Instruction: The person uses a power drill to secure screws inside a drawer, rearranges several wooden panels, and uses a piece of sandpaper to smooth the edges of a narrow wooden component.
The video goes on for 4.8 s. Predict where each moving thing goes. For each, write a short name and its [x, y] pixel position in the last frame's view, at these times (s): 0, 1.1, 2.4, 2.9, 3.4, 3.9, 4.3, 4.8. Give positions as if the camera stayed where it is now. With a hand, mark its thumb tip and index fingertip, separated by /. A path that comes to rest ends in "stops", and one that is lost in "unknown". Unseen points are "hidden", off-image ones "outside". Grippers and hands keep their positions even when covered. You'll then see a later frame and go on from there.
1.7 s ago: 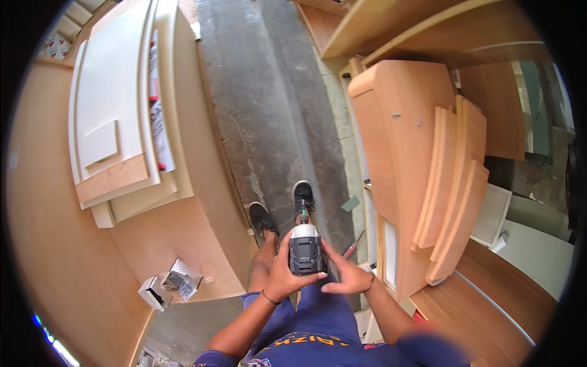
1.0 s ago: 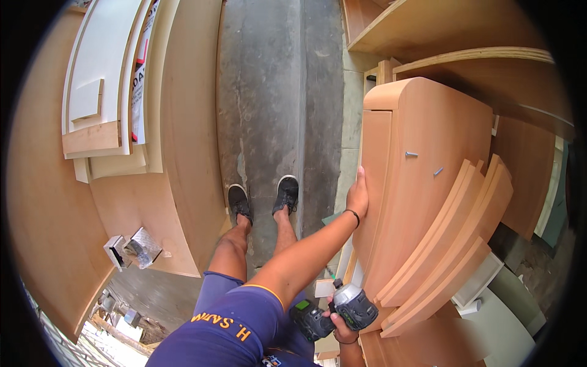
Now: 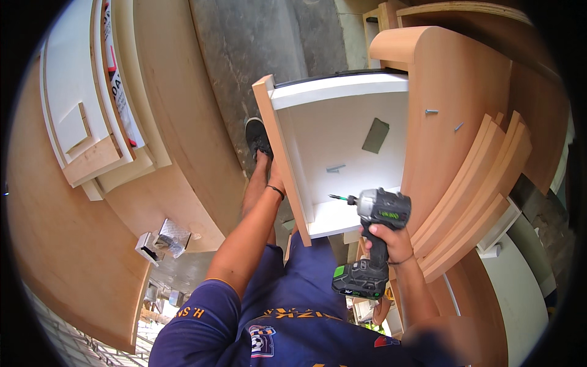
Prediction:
cordless power drill: [376, 237] [341, 227] [347, 229] [352, 228] [350, 230] [344, 201] [336, 180] [337, 177]
wooden drawer front panel: [280, 161] [254, 170] [256, 168] [257, 167] [258, 170] [252, 168] stops
white drawer box: [344, 154] [324, 149] stops
left hand: [291, 146]/[296, 141] [276, 155]/[280, 148] [261, 154]/[275, 149] [268, 153]/[280, 150] [272, 162]/[278, 159] [268, 155]/[275, 151] [264, 137]/[274, 135] [269, 137]/[278, 137]
right hand: [372, 226]/[367, 216] [330, 211]/[326, 213] [335, 211]/[328, 213] [340, 210]/[333, 215] [340, 211]/[333, 214] [338, 182]/[324, 180] [325, 161]/[314, 161] [324, 160]/[315, 160]

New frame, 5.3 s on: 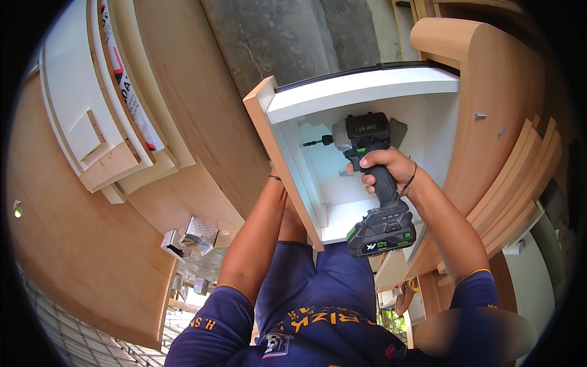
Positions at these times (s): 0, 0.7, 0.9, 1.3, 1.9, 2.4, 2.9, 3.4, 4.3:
cordless power drill: [376, 176] [380, 174] [381, 173] [383, 173] [385, 169] [390, 170] [387, 173] [387, 178] [394, 227]
wooden drawer front panel: [282, 167] [284, 167] [285, 166] [281, 166] [269, 182] [279, 179] [274, 180] [273, 198] [265, 206]
left hand: [300, 130]/[309, 131] [301, 131]/[311, 134] [301, 130]/[311, 134] [300, 130]/[310, 134] [267, 153]/[284, 162] [299, 177]/[289, 164] [290, 167]/[288, 164] [281, 170]/[296, 169] [288, 186]/[287, 195]
right hand: [364, 161]/[351, 159] [368, 160]/[357, 156] [370, 159]/[358, 156] [370, 160]/[357, 155] [381, 158]/[362, 153] [386, 157]/[365, 152] [383, 158]/[364, 152] [378, 158]/[366, 156] [382, 210]/[374, 208]

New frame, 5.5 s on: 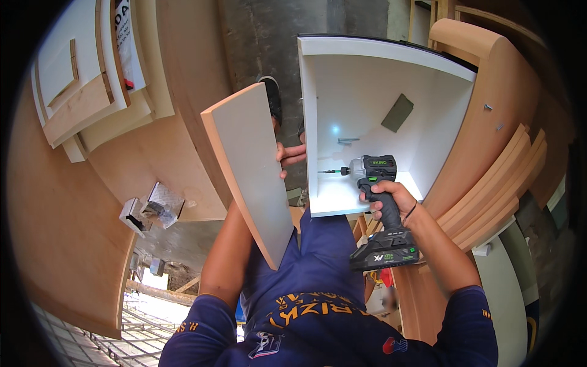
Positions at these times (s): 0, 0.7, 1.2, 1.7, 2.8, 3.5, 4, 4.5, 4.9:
cordless power drill: [385, 207] [384, 205] [384, 204] [383, 204] [387, 217] [488, 244] [483, 234] [482, 233] [477, 240]
wooden drawer front panel: [250, 171] [252, 170] [259, 169] [259, 170] [239, 169] [246, 174] [383, 175] [443, 168] [474, 178]
left hand: [274, 145]/[289, 138] [280, 151]/[279, 159] [285, 159]/[282, 154] [281, 154]/[280, 158] [250, 144]/[257, 148] [203, 124]/[231, 129] [367, 125]/[380, 114] [451, 132]/[435, 121] [483, 137]/[469, 132]
right hand: [374, 187]/[364, 187] [374, 186]/[363, 186] [375, 185]/[363, 186] [375, 183]/[364, 184] [378, 194]/[369, 190] [477, 242]/[501, 237] [470, 226]/[495, 226] [467, 229]/[491, 227] [468, 241]/[488, 238]

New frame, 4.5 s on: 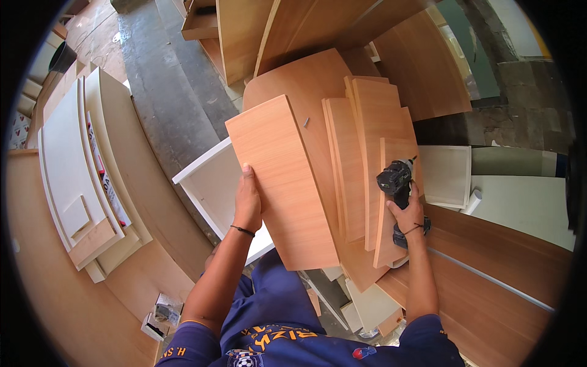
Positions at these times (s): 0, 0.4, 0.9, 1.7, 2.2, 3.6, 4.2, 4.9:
cordless power drill: [401, 193] [405, 201] [404, 205] stops
wooden drawer front panel: [284, 183] [326, 168] [341, 164] [356, 128] [368, 163] [272, 211] [237, 253] [206, 276]
white drawer box: [218, 197] [218, 197] [218, 197] [263, 183] [282, 169] [285, 160] stops
left hand: [249, 164]/[264, 163] [292, 142]/[301, 147] [307, 139]/[310, 141] [251, 192]/[248, 193] [282, 166]/[286, 168] [248, 197]/[275, 202] [236, 241]/[248, 239] [200, 257]/[206, 252]
right hand: [391, 203]/[415, 180] [402, 210]/[424, 190] [363, 211]/[362, 194] [367, 162]/[368, 146] [369, 213]/[376, 194] [303, 270]/[308, 251] [273, 304]/[269, 279] [287, 215]/[304, 194]

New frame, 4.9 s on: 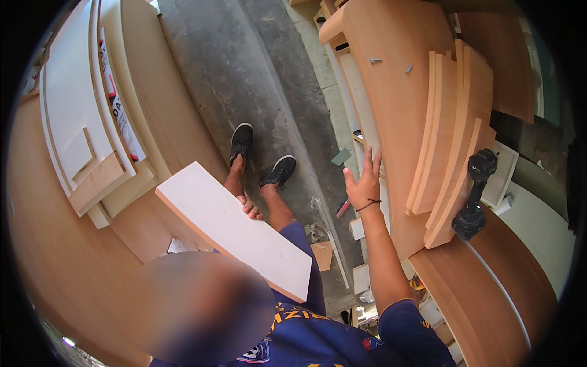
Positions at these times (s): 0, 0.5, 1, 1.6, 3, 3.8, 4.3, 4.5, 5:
wooden drawer front panel: [238, 231] [204, 211] [198, 207] [227, 163] [290, 64] [293, 51] [302, 44] [306, 43] [318, 31]
left hand: [232, 207]/[242, 202] [203, 188]/[211, 183] [195, 184]/[207, 178] [225, 137]/[250, 129] [300, 36]/[332, 33] [300, 23]/[342, 30] [315, 16]/[350, 30] [318, 16]/[353, 29] [336, 13]/[363, 23]
right hand: [348, 167]/[372, 147] [376, 152]/[371, 151] [374, 152]/[371, 152] [374, 163]/[372, 158] [387, 222]/[405, 231] [394, 223]/[409, 231] [396, 221]/[410, 230] [398, 221]/[410, 229] [403, 214]/[414, 225]

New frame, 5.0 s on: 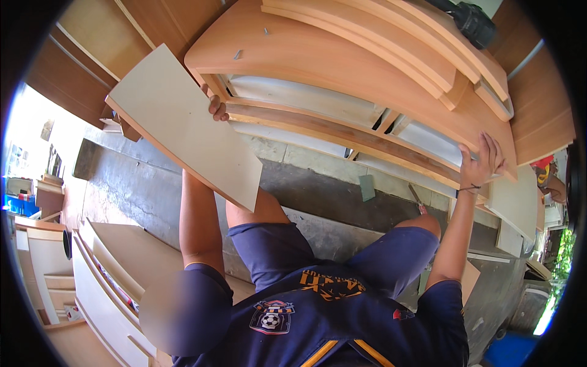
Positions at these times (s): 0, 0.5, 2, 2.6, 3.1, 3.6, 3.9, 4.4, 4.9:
wooden drawer front panel: [185, 125] [199, 126] [307, 98] [301, 106] [302, 103] [293, 100] [293, 100] [293, 100] [308, 94]
green sandpaper piece: [367, 187] [367, 187] [367, 187] [367, 187] [368, 186] [361, 185] [300, 140] [226, 99] [225, 91]
left hand: [188, 102]/[207, 83] [198, 100]/[210, 82] [294, 109]/[274, 113] [295, 115]/[262, 113] [295, 114]/[263, 112] [294, 129]/[270, 125] [297, 152]/[293, 142] [227, 106]/[225, 102] [226, 100]/[223, 97]
right hand: [459, 142]/[479, 132] [457, 135]/[477, 127] [401, 131]/[401, 120] [390, 132]/[397, 126] [368, 193]/[377, 182] [360, 198]/[368, 185] [305, 163]/[309, 144] [393, 144]/[405, 136] [395, 141]/[403, 134]

